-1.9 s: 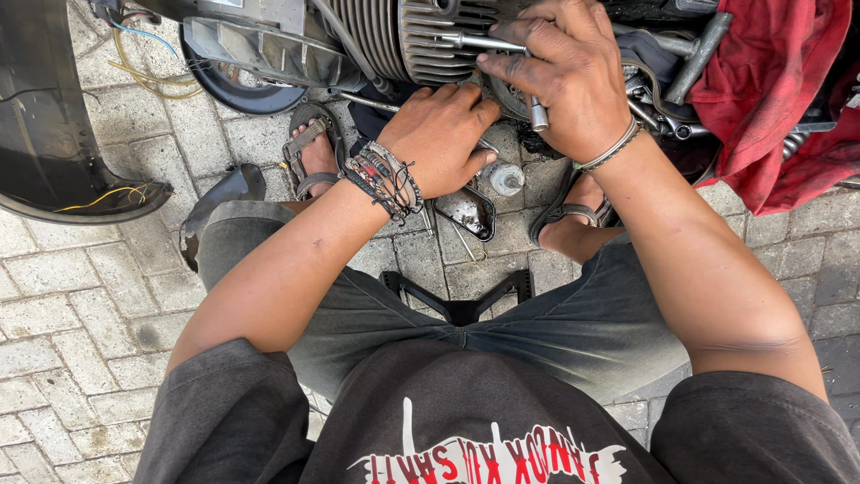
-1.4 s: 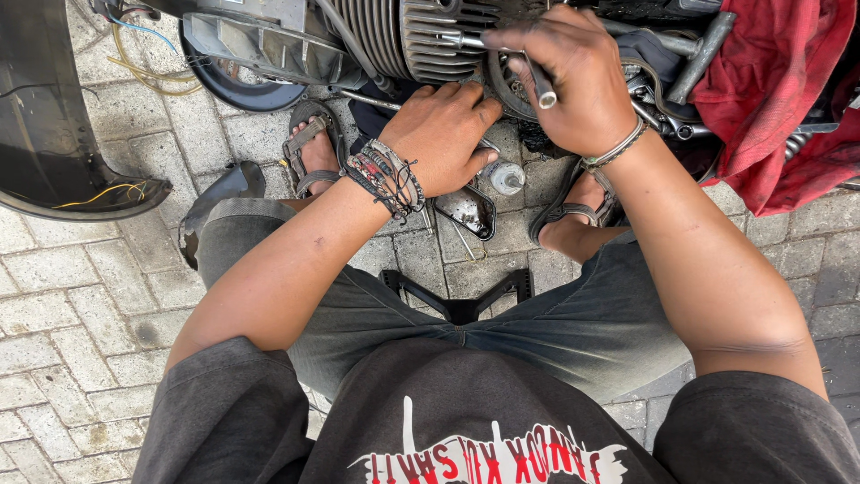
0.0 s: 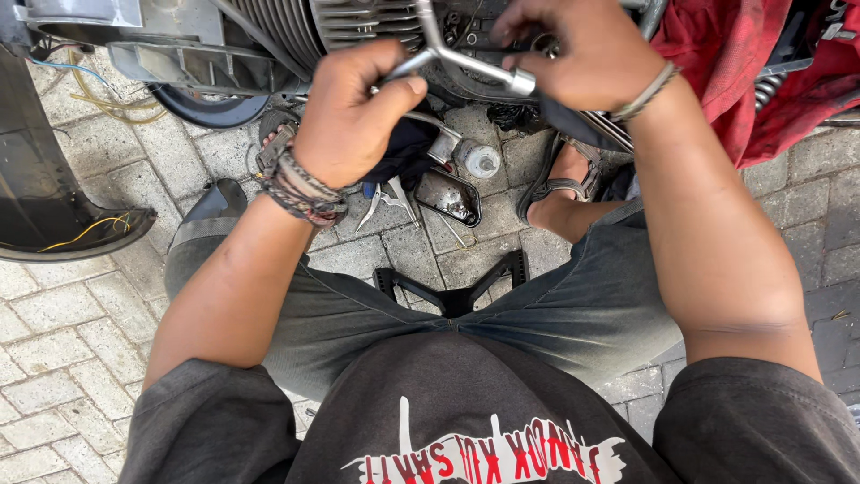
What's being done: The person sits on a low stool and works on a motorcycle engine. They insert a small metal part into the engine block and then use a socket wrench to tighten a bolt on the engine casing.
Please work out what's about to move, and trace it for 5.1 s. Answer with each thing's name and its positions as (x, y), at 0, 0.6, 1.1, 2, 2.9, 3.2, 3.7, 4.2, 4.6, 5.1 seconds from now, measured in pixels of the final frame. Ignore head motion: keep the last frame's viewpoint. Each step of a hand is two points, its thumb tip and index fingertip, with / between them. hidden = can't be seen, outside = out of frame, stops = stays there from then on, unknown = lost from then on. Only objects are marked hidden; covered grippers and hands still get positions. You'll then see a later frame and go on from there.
Y-shaped chrome socket wrench: (437, 52) (269, 25) (286, 23) (273, 13) (301, 10) (310, 15) (356, 13) (347, 6) outside (301, 9)
small metal nut: (547, 47) hidden hidden hidden hidden hidden hidden (489, 56) hidden hidden
left hand: (423, 81)/(409, 103) (297, 5)/(305, 81) (290, 13)/(305, 85) outside/(313, 69) outside/(299, 76) outside/(300, 79) outside/(306, 74) outside/(299, 68) outside/(319, 52) outside/(350, 59)
right hand: (510, 63)/(496, 42) (495, 47)/(486, 46) (491, 36)/(485, 34) (418, 52)/(419, 56) (486, 70)/(468, 56) (482, 63)/(474, 56) (480, 63)/(479, 61) (488, 59)/(485, 51) (507, 411)/(492, 383) (441, 227)/(451, 225)

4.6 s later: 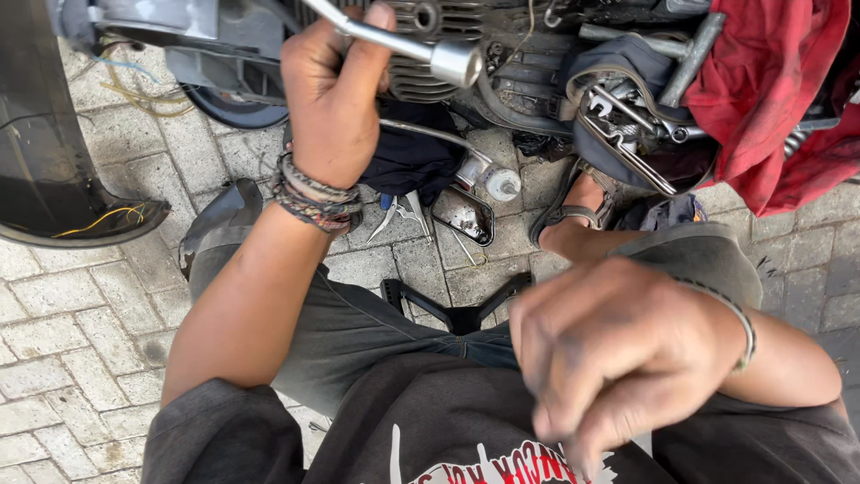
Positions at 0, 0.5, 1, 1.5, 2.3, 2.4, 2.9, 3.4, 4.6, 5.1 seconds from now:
Y-shaped chrome socket wrench: (352, 27) (369, 41) (380, 35) (399, 42) (451, 58) (458, 59) (461, 60) (466, 63) (472, 67) (473, 68)
left hand: (386, 15)/(381, 83) (409, 30)/(405, 89) (419, 23)/(411, 83) (426, 32)/(412, 89) (420, 34)/(382, 91) (419, 32)/(383, 87) (417, 31)/(387, 83) (420, 34)/(374, 88) (404, 37)/(370, 92) (407, 39)/(385, 97)
right hand: (578, 461)/(557, 430) (485, 259)/(492, 256) (493, 87)/(504, 89) (468, 80)/(469, 71) (453, 76)/(463, 73) (456, 76)/(462, 77) (458, 87)/(455, 86) (473, 97)/(455, 81) (459, 75)/(460, 75) (454, 75)/(468, 102)

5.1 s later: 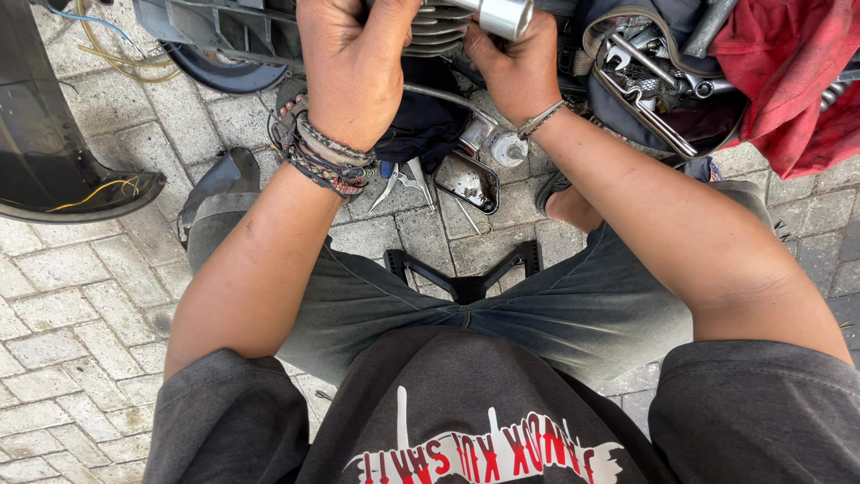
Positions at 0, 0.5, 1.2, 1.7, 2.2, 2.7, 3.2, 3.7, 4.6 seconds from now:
right hand: (465, 23)/(480, 54) (467, 23)/(479, 31) (473, 41)/(468, 53) (474, 42)/(465, 43) (473, 46)/(460, 37) (474, 37)/(463, 48) (475, 39)/(462, 38) (475, 38)/(470, 40) (476, 50)/(463, 31)

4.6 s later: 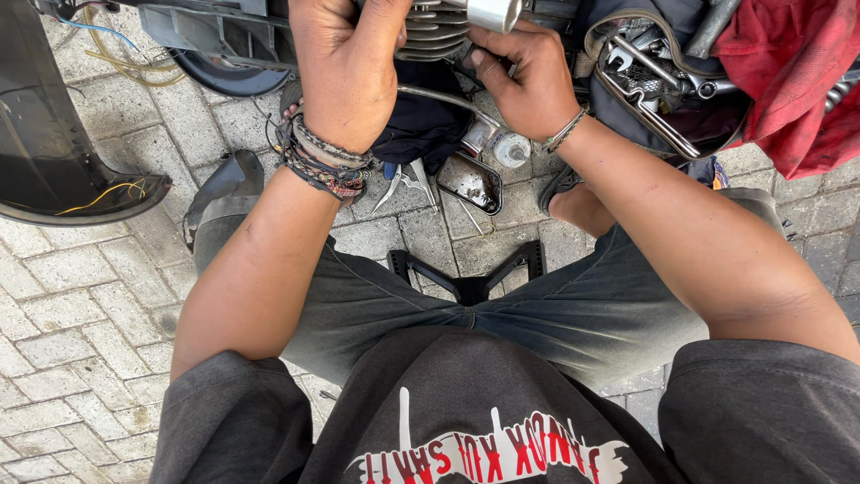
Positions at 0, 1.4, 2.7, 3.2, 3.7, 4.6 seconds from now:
Y-shaped chrome socket wrench: (486, 9) (487, 9) outside outside outside outside
right hand: (477, 53)/(464, 34) (475, 59)/(458, 45) (469, 54)/(460, 63) (501, 51)/(466, 32) (477, 57)/(460, 39) (484, 48)/(471, 33)

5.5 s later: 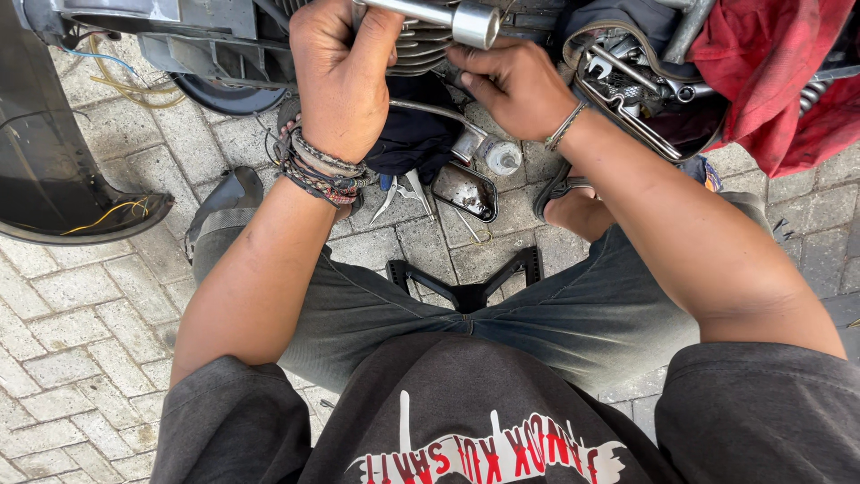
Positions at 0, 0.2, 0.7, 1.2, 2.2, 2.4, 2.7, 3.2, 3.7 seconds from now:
Y-shaped chrome socket wrench: (410, 8) (417, 10) (431, 7) (422, 8) (450, 19) (447, 14) (444, 16) (440, 16) (449, 38)
left hand: outside/(385, 65) outside/(383, 68) outside/(393, 62) outside/(377, 64) outside/(366, 58) outside/(369, 60) outside/(366, 59) (407, 1)/(373, 58) (463, 46)/(429, 79)
right hand: (463, 77)/(447, 51) (474, 62)/(444, 48) (454, 79)/(443, 49) (476, 64)/(449, 51) (464, 54)/(451, 47) (465, 61)/(453, 47) (483, 71)/(451, 46) (465, 66)/(448, 43) (549, 34)/(508, 50)

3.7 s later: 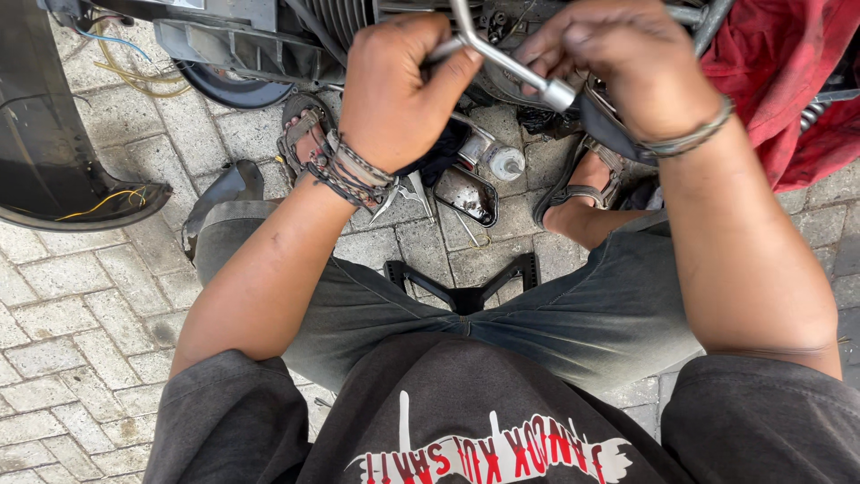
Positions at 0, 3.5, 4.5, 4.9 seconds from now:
Y-shaped chrome socket wrench: (469, 39) (532, 43) (526, 52) (529, 52)
left hand: (482, 47)/(446, 79) (479, 58)/(467, 61) (491, 43)/(515, 45) (493, 37)/(515, 57)
right hand: (567, 41)/(524, 54) (519, 50)/(508, 45) (521, 51)/(523, 26) (562, 66)/(554, 32)

